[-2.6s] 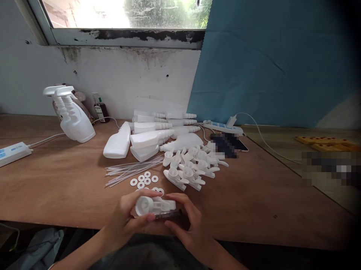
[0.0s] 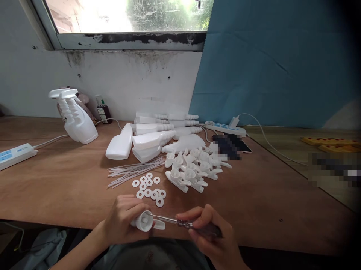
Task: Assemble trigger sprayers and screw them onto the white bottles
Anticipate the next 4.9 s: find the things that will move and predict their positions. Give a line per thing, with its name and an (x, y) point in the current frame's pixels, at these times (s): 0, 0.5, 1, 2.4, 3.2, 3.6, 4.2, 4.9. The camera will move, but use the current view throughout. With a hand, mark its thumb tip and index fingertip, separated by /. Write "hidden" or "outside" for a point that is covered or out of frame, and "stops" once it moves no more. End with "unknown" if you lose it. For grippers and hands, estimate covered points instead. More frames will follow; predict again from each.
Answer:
white trigger sprayer head: (147, 221) (149, 225) (149, 227) (150, 235) (150, 243) (153, 235) (151, 246) (146, 262)
clear-handled screwdriver: (186, 224) (186, 223) (185, 243) hidden (190, 236) (181, 256) (193, 232) (187, 235)
left hand: (151, 221)/(149, 216) (150, 226)/(148, 225) (148, 230)/(143, 232) (147, 236)/(143, 237) (149, 254)/(139, 243) (152, 235)/(151, 232) (153, 251)/(140, 243) outside/(138, 262)
right hand: (190, 227)/(197, 231) (190, 227)/(197, 228) (190, 244)/(195, 251) unknown

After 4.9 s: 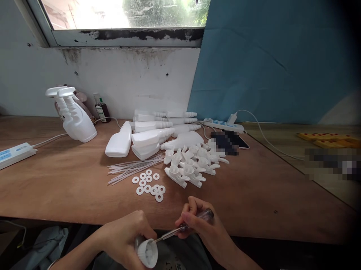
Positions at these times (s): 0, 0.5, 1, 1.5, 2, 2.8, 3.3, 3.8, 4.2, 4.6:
white trigger sprayer head: (147, 253) (151, 238) (153, 219) (153, 224) (154, 240) (152, 208) (152, 207) (155, 205) (160, 208) (165, 215)
clear-handled screwdriver: (185, 227) (191, 230) (177, 240) (192, 218) (185, 221) (181, 199) (181, 197) (191, 201) (191, 230) (193, 227)
white ring gasket: hidden hidden hidden (152, 221) (154, 237) (153, 196) (150, 195) (151, 193) (147, 196) hidden
left hand: outside/(139, 252) (150, 246)/(140, 237) (160, 220)/(155, 213) (158, 223)/(155, 219) (159, 244)/(148, 239) (158, 198)/(156, 194) (156, 198)/(156, 194) (156, 198)/(148, 194) (157, 205)/(147, 200) (168, 228)/(150, 219)
right hand: (182, 215)/(195, 226) (186, 219)/(203, 234) (182, 241)/(195, 263) (188, 209)/(206, 224) (181, 207)/(195, 217) (181, 192)/(183, 198) (182, 190)/(184, 197) (198, 186)/(197, 200) (178, 200)/(173, 200) (174, 210)/(172, 211)

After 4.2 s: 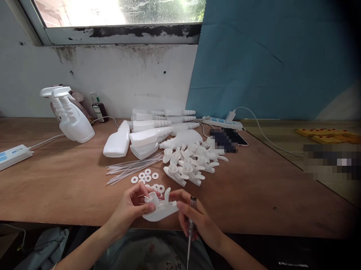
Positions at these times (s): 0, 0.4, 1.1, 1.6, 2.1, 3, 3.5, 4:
white trigger sprayer head: (159, 208) (164, 215) (171, 226) (210, 196) (217, 174) (214, 170) stops
clear-handled screwdriver: (191, 229) (193, 226) (190, 216) (233, 206) (240, 196) (231, 208) (190, 199) (177, 195)
left hand: (156, 205)/(146, 200) (167, 228)/(150, 219) (167, 230)/(166, 236) (147, 189)/(146, 189) (149, 193)/(153, 190) (148, 195)/(158, 187) unknown
right hand: (177, 199)/(172, 199) (174, 210)/(171, 210) (179, 209)/(180, 218) (215, 182)/(221, 194) (228, 170)/(224, 175) (227, 174)/(223, 180) (187, 201)/(194, 203) (184, 196)/(178, 200)

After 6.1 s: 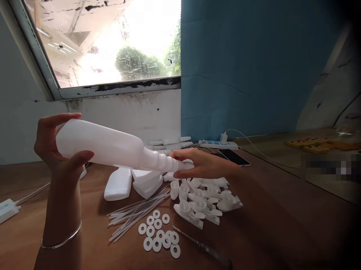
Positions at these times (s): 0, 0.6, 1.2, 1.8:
white plastic bottle: (110, 146) (129, 146) (144, 136) (145, 142)
white trigger sprayer head: (187, 165) (182, 161) (196, 146) (204, 147)
left hand: (94, 151)/(77, 116) (112, 133)/(104, 118) (110, 135)/(114, 112) (127, 152)/(124, 142)
right hand: (176, 177)/(171, 171) (176, 171)/(173, 163) (190, 152)/(192, 153) (197, 153)/(196, 152)

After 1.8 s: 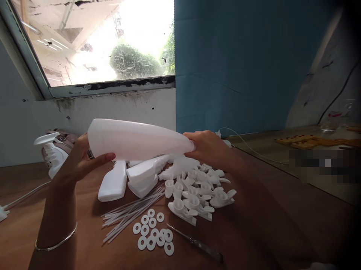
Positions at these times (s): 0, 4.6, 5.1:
white plastic bottle: (135, 142) (144, 169) (144, 169)
white trigger sprayer head: (193, 146) (206, 129) (149, 168)
thin white dip tube: hidden (228, 83) (258, 81)
left hand: (118, 152)/(115, 142) (144, 192)/(130, 196) (162, 179)/(158, 166)
right hand: (189, 152)/(188, 150) (209, 120)/(210, 119) (159, 162)/(164, 164)

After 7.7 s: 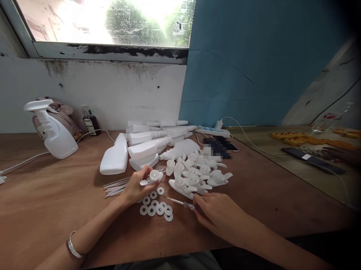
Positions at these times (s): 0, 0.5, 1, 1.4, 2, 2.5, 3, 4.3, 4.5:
clear-handled screwdriver: (190, 206) (187, 175) (175, 184) (175, 184) (179, 193) (179, 194) (181, 195) (176, 192) (178, 189)
white trigger sprayer head: (152, 177) (151, 175) (151, 178) (143, 168) (149, 176) (151, 179) (151, 178) (152, 183) (152, 184)
left hand: (160, 181)/(155, 178) (156, 178)/(152, 173) (157, 182)/(159, 174) (153, 171)/(152, 166) (157, 180)/(155, 180) (160, 184)/(160, 181) (159, 184)/(161, 177) stops
right hand: (199, 208)/(199, 212) (195, 177)/(189, 176) (175, 187)/(174, 183) (180, 194)/(176, 192) (186, 203)/(181, 203) (184, 205)/(180, 205) (183, 201)/(181, 201) (172, 196)/(175, 193) (174, 192)/(178, 187)

